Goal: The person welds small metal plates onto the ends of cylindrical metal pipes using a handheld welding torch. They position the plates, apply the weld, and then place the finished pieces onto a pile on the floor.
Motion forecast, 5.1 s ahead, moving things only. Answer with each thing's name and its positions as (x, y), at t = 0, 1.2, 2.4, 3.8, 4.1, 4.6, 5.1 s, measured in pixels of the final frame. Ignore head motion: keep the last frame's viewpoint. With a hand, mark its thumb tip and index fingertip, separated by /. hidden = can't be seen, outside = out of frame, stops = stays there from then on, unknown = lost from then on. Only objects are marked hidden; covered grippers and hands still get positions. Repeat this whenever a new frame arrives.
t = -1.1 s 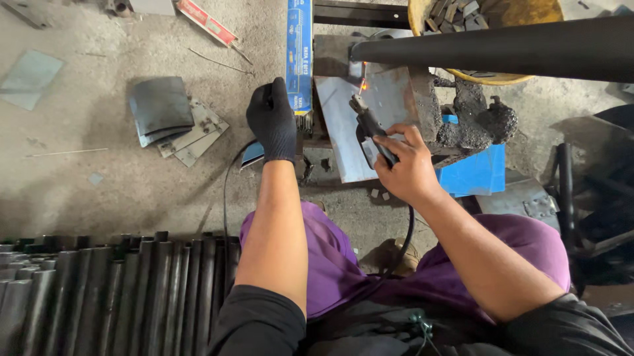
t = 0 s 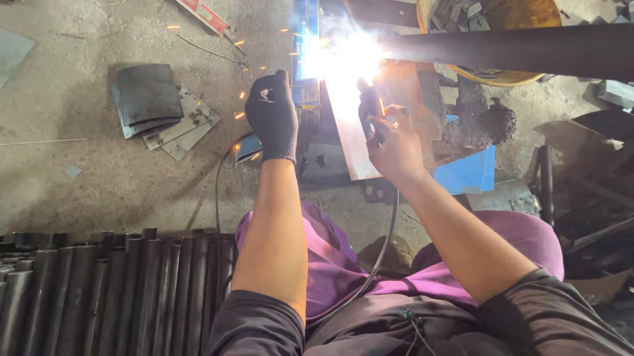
black welding electrode holder: (371, 111) (376, 120) (377, 122) (374, 123) (374, 123) (376, 124) (377, 131)
left hand: (282, 72)/(281, 80) (286, 75)/(284, 80) (298, 78)/(294, 82) (306, 82)/(290, 75) (305, 82)/(290, 74) (307, 84)/(290, 76) (311, 85)/(294, 77)
right hand: (375, 137)/(371, 120) (381, 140)/(374, 123) (379, 140)/(376, 126) (380, 142)/(375, 129) (381, 142)/(377, 127) (383, 145)/(379, 130) (381, 145)/(378, 136)

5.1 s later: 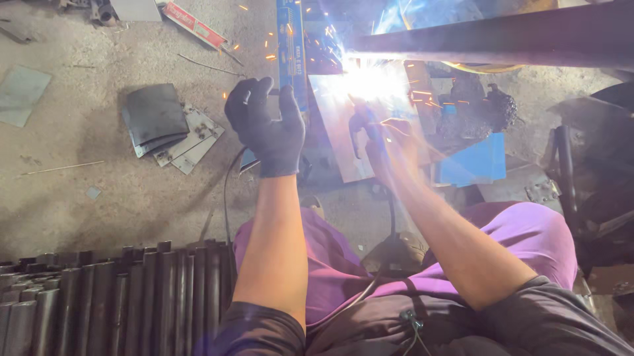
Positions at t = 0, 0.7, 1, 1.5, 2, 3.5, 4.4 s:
black welding electrode holder: (368, 125) (583, 206) (597, 307) outside outside (606, 344) (606, 344)
dark metal pipe with gray steel plate attached: (436, 44) (436, 44) (451, 115) (448, 117) outside hidden hidden
left hand: (286, 87)/(267, 81) (389, 93)/(377, 31) (550, 100)/(573, 49) (590, 112)/(585, 69) (584, 241)/(604, 214) (457, 205)/(454, 191) (596, 232)/(615, 223)
right hand: (369, 140)/(365, 131) (595, 219)/(545, 205) (558, 292)/(537, 279) (517, 347)/outside (511, 347)/outside outside outside

